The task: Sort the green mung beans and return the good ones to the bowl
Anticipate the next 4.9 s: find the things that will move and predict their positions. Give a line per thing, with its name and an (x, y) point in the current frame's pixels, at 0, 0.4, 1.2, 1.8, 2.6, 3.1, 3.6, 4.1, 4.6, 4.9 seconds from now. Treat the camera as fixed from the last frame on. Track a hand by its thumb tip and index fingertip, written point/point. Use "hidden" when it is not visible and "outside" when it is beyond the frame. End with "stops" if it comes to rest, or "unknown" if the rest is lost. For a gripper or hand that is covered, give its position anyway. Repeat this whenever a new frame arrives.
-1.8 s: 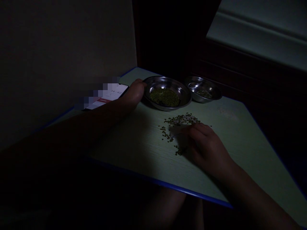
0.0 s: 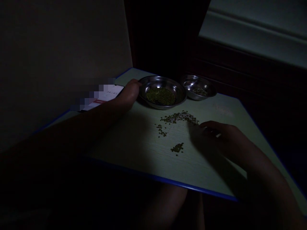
clear plastic set square: (203, 135) (186, 141) (186, 143) (188, 141) (186, 136) (199, 133) (185, 139) (193, 148) (174, 133) (173, 135)
right hand: (205, 134)/(197, 130) (189, 140)/(181, 137) (193, 142)/(180, 139) (193, 141)/(185, 140) (194, 137)/(183, 137) (203, 130)/(194, 124) (191, 137)/(183, 134) (193, 141)/(189, 138) (182, 133)/(172, 128) (180, 135)/(167, 131)

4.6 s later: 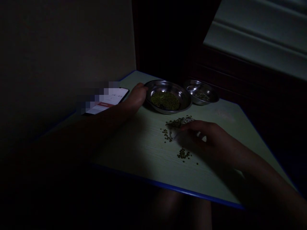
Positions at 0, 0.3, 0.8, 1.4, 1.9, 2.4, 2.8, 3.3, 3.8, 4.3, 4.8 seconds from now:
clear plastic set square: (181, 138) (181, 140) (180, 136) (179, 135) (177, 136) (171, 142) (171, 145) (176, 137) (180, 136) (177, 138) (174, 143)
right hand: (190, 138)/(179, 133) (188, 141)/(175, 136) (190, 138)/(176, 129) (190, 138)/(176, 128) (188, 141)/(171, 130) (184, 147)/(166, 141) (186, 151)/(169, 148) (191, 143)/(176, 136) (192, 141)/(178, 133) (191, 144)/(174, 136) (189, 150)/(173, 145)

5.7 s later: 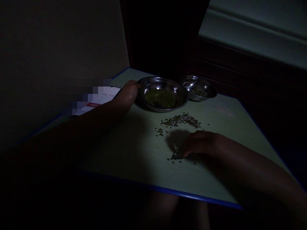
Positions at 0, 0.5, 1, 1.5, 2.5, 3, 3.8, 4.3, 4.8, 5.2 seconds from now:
clear plastic set square: (181, 153) (206, 149) (198, 158) (193, 135) (174, 133) (177, 130) (176, 129) (170, 133) (174, 132) (180, 127)
right hand: (194, 154)/(179, 161) (211, 145)/(197, 139) (194, 147)/(187, 147) (198, 135)/(184, 129) (183, 137)/(166, 129) (185, 137)/(169, 127) (185, 135)/(169, 124) (177, 139)/(164, 130) (180, 136)/(168, 128) (186, 129)/(177, 122)

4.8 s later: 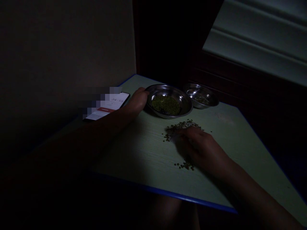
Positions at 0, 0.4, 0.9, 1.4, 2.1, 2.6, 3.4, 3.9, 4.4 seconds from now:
clear plastic set square: (180, 137) (185, 133) (180, 136) (177, 136) (178, 135) (180, 134) (189, 132) (186, 132) (177, 139)
right hand: (186, 141)/(174, 133) (191, 135)/(182, 128) (187, 141)/(174, 132) (184, 140)/(170, 132) (183, 138)/(173, 130) (185, 136)/(176, 128) (193, 134)/(185, 125) (190, 133)/(182, 126) (187, 143)/(172, 136)

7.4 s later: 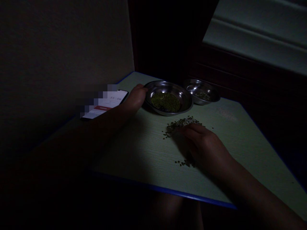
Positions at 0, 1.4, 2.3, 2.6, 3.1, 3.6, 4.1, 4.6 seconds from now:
clear plastic set square: (178, 134) (181, 123) (216, 151) (204, 140) (175, 130) (173, 137) (178, 125) (175, 126)
right hand: (186, 139)/(174, 131) (184, 124)/(176, 119) (224, 170)/(206, 159) (209, 151)/(197, 140) (185, 135)/(174, 130) (179, 147)/(167, 141) (182, 128)/(177, 128) (180, 130)/(174, 129)

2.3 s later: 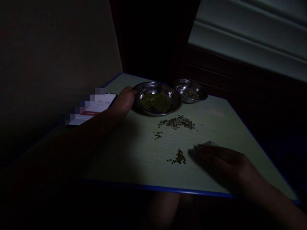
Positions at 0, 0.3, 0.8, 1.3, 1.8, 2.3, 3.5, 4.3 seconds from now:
clear plastic set square: (205, 147) (194, 137) (166, 130) (165, 137) (168, 125) (165, 126) (171, 123) (173, 124)
right hand: (212, 164)/(196, 155) (199, 147)/(187, 138) (175, 134)/(165, 130) (170, 147)/(159, 141) (173, 128)/(168, 128) (171, 130)/(165, 129) (177, 124)/(172, 119) (176, 125)/(171, 126)

